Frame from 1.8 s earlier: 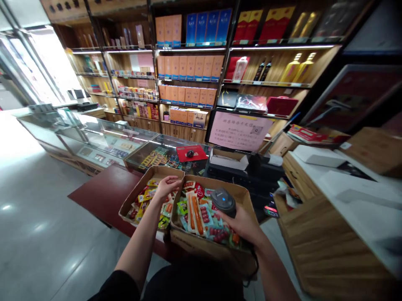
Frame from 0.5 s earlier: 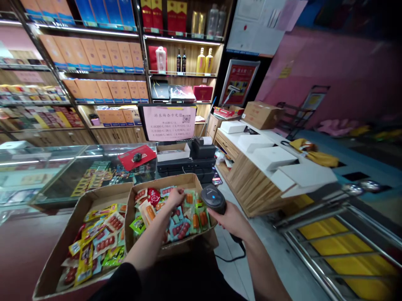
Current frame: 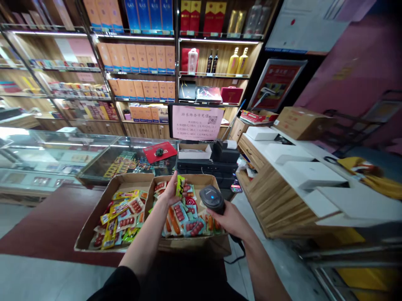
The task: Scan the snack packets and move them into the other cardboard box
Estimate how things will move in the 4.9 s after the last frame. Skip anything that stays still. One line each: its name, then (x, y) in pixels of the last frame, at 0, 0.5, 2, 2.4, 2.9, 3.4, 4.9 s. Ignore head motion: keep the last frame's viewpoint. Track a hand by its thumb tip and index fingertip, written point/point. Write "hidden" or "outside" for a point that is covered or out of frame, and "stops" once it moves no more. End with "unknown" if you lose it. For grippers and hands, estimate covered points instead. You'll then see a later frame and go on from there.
black barcode scanner: (212, 199) (191, 200) hidden (180, 199) (194, 198) (216, 205) (216, 208)
small green snack packet: (180, 186) (166, 190) (168, 188) hidden hidden hidden hidden
long yellow sausage packet: (174, 220) (174, 220) (174, 220) (174, 220) (174, 220) (177, 219) (190, 179)
left hand: (178, 172)/(187, 182) (167, 181)/(170, 187) (165, 188)/(160, 185) (115, 193)/(111, 192) (158, 196)/(153, 196) (185, 207)/(180, 197) (186, 173)/(183, 173)
right hand: (208, 209)/(208, 202) (187, 212)/(188, 204) unknown

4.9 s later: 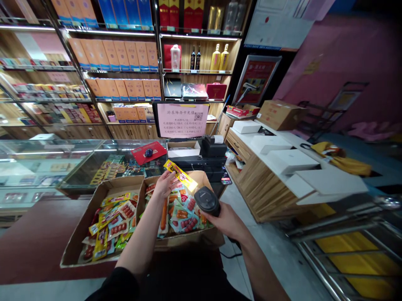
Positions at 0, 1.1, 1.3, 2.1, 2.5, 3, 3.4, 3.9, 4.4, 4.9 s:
black barcode scanner: (207, 201) (183, 192) (189, 195) (207, 203) (206, 204) (206, 207) (209, 203) (205, 200) (193, 187) (195, 192)
long yellow sausage packet: (181, 176) (120, 195) (109, 198) (109, 198) (109, 198) (109, 198) (109, 198) (109, 198) hidden hidden
long yellow sausage packet: (164, 216) (164, 216) (164, 216) (167, 193) (176, 188) (173, 185) (175, 179) (169, 181) (112, 198) (112, 198)
left hand: (176, 171)/(173, 171) (108, 193)/(104, 191) (150, 190)/(148, 187) (171, 188)/(169, 186) (173, 178)/(174, 178) (173, 176)/(171, 178) (173, 175)/(168, 178) (165, 177)/(162, 180) (96, 202)/(97, 203) (150, 193)/(148, 191)
right hand: (203, 212)/(202, 203) (179, 203)/(183, 197) (186, 206)/(188, 198) (203, 214)/(202, 205) (202, 215)/(202, 206) (202, 220)/(201, 210) (204, 214)/(204, 204) (200, 212)/(199, 204) (190, 199)/(191, 193) (193, 203)/(192, 196)

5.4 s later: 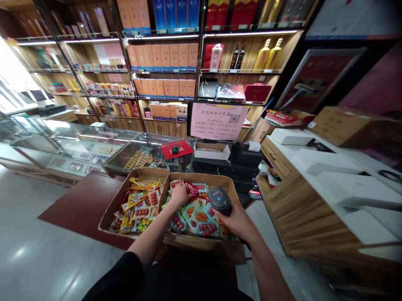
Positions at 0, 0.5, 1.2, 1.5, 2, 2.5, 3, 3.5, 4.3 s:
black barcode scanner: (219, 200) (216, 210) (220, 212) (219, 207) (212, 188) (231, 198) (249, 218) (238, 213) (224, 203)
red curved sausage packet: (190, 191) (194, 184) (200, 188) (185, 185) (131, 207) stops
small blue snack packet: hidden hidden hidden hidden hidden (197, 189) (203, 193) (202, 182) (200, 178)
left hand: (193, 195)/(188, 194) (192, 186)/(190, 185) (196, 188)/(191, 184) (182, 185)/(178, 183) (125, 191)/(123, 190) (180, 185)/(178, 181) (203, 194)/(205, 188) (204, 181)/(201, 177) (199, 179)/(194, 175)
right hand: (215, 209)/(216, 202) (213, 221)/(213, 215) (215, 225)/(215, 215) (214, 216)/(215, 208) (208, 198)/(211, 197) (225, 207)/(228, 202) (241, 225)/(243, 219) (231, 220)/(232, 214) (218, 213)/(218, 204)

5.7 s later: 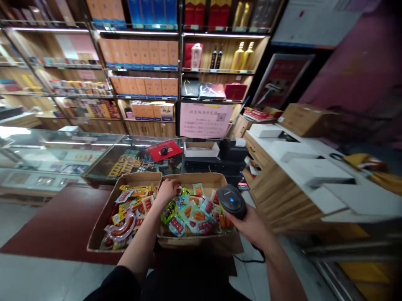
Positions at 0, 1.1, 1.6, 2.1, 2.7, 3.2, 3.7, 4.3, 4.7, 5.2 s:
black barcode scanner: (232, 201) (221, 209) (221, 210) (218, 204) (204, 188) (230, 197) (237, 208) (230, 203) (211, 197) (200, 200)
small yellow snack packet: hidden (195, 180) (195, 181) (183, 181) (154, 194) (127, 207) stops
small green snack packet: hidden hidden hidden hidden hidden hidden (200, 188) (200, 178) (184, 182) (176, 186)
left hand: (179, 188)/(179, 184) (199, 183)/(193, 184) (200, 183)/(194, 178) (186, 183)/(179, 178) (123, 196)/(120, 194) (176, 181)/(172, 178) (205, 191)/(198, 187) (203, 177)/(197, 174) (188, 178)/(186, 178) (176, 185)/(172, 180)
right hand: (226, 211)/(227, 206) (216, 222)/(215, 215) (217, 223)/(216, 212) (214, 215)/(213, 206) (201, 201)/(203, 197) (224, 207)/(226, 202) (231, 216)/(230, 210) (224, 212)/(224, 205) (207, 209)/(207, 202) (198, 212)/(197, 204)

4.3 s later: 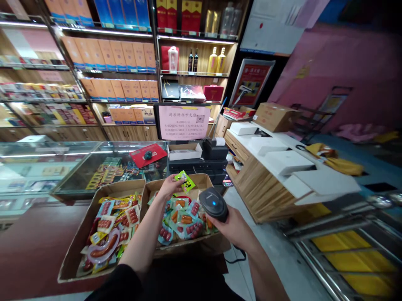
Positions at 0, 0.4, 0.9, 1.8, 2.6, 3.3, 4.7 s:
black barcode scanner: (213, 204) (194, 200) (183, 205) (185, 195) (215, 202) (220, 208) (195, 186)
small green snack packet: (185, 181) (169, 187) (162, 192) (117, 194) (89, 223) stops
left hand: (187, 180)/(181, 178) (171, 183)/(169, 183) (158, 193)/(154, 187) (110, 201)/(103, 197) (170, 202)/(175, 196) (177, 208)/(181, 199) (176, 176)/(173, 175)
right hand: (208, 214)/(207, 207) (191, 213)/(191, 206) (182, 218)/(181, 210) (184, 207)/(184, 201) (210, 214)/(210, 207) (214, 217)/(214, 210) (192, 200)/(193, 193)

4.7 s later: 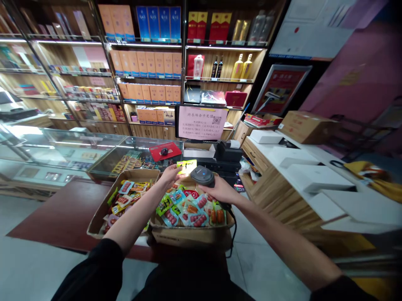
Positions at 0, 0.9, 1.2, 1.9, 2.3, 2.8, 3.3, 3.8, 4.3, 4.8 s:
black barcode scanner: (203, 176) (201, 179) (206, 181) (217, 190) (212, 188) (213, 189) (197, 182) (190, 183) (219, 185) (229, 191)
small blue snack packet: hidden hidden hidden (181, 184) (187, 177) (189, 176) (158, 183) hidden hidden hidden
left hand: (187, 167)/(184, 166) (133, 183)/(129, 185) (172, 192)/(169, 189) (184, 188)/(179, 185) (191, 177)/(186, 176) (192, 177)/(187, 176) (160, 182)/(156, 181) (130, 191)/(126, 190) (199, 189)/(194, 186) (203, 214)/(203, 206)
right hand: (199, 188)/(201, 183) (198, 189)/(200, 191) (205, 193)/(205, 192) (216, 202)/(215, 199) (210, 201)/(208, 194) (210, 202)/(208, 195) (196, 196)/(192, 186) (190, 194)/(186, 185) (218, 198)/(216, 191) (227, 203)/(227, 201)

